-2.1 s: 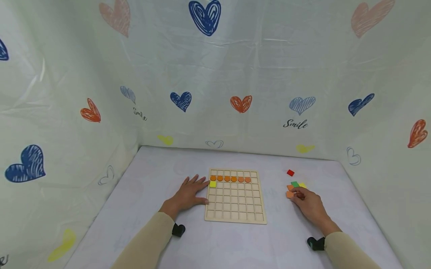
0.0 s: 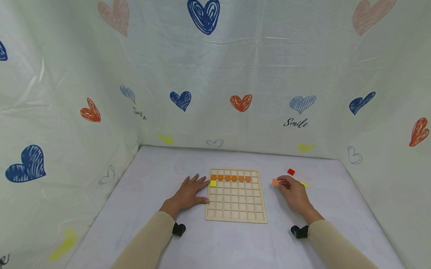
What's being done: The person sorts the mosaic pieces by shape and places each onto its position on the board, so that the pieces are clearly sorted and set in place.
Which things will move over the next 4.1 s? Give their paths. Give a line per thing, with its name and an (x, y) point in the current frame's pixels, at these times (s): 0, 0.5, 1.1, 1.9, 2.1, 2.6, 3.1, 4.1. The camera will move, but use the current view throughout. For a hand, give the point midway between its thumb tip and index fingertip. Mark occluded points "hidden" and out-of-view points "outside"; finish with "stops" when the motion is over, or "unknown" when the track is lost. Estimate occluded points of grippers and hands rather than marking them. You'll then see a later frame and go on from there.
orange square tile: (275, 182) (269, 181) (259, 179) (249, 179) (247, 178) (242, 178) (236, 178) (224, 181)
right hand: (278, 184) (271, 183) (260, 180) (250, 179) (247, 179) (242, 178) (236, 178) (223, 182)

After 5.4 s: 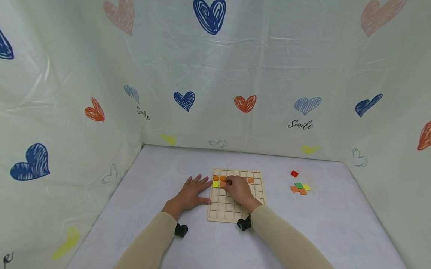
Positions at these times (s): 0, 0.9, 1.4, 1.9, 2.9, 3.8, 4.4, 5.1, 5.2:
right hand: (222, 185) (223, 185) (227, 182) (245, 178) (301, 181) (309, 189) (314, 190) stops

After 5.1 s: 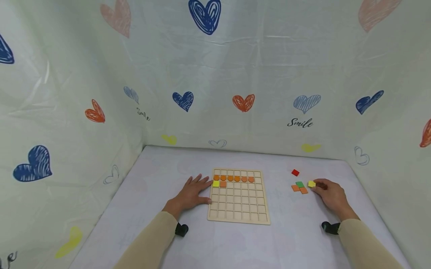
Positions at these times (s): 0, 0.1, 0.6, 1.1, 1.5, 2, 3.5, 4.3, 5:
yellow square tile: (312, 184) (312, 184) (312, 184) (312, 183) (310, 182) (309, 180) (294, 176) (279, 173) (263, 172)
right hand: (316, 187) (316, 187) (317, 187) (316, 186) (316, 185) (314, 183) (298, 179) (282, 175) (265, 174)

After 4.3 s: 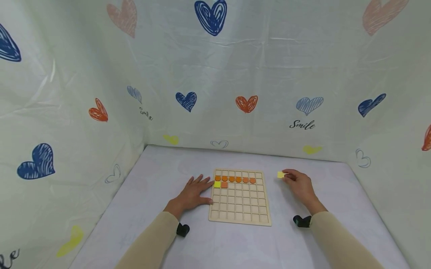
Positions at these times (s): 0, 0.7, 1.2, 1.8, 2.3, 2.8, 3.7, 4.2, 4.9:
yellow square tile: (281, 175) (265, 173) (255, 174) (243, 178) (236, 181) (232, 184) stops
right hand: (283, 176) (267, 175) (257, 176) (243, 180) (236, 183) (232, 186) (231, 186) (231, 187) (234, 185)

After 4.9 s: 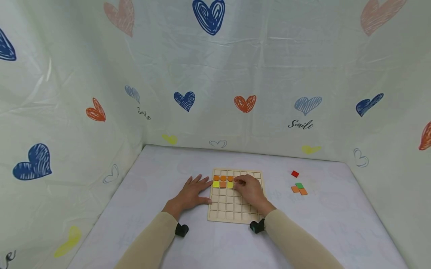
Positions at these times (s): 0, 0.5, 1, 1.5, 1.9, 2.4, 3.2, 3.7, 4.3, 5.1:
right hand: (232, 185) (244, 180) (260, 179) (277, 179) (293, 182) (302, 189) (314, 192) (311, 193) (313, 191) (310, 189)

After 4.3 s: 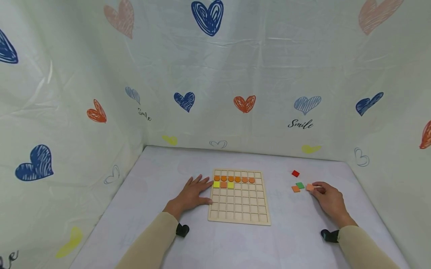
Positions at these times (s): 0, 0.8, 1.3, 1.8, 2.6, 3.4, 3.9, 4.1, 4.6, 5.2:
orange square tile: (310, 188) (307, 185) (302, 183) (298, 182) (290, 181) (277, 179) (264, 180) (258, 180) (246, 182) (240, 183)
right hand: (314, 190) (311, 189) (305, 187) (301, 186) (292, 184) (279, 181) (265, 181) (259, 181) (247, 183) (240, 185)

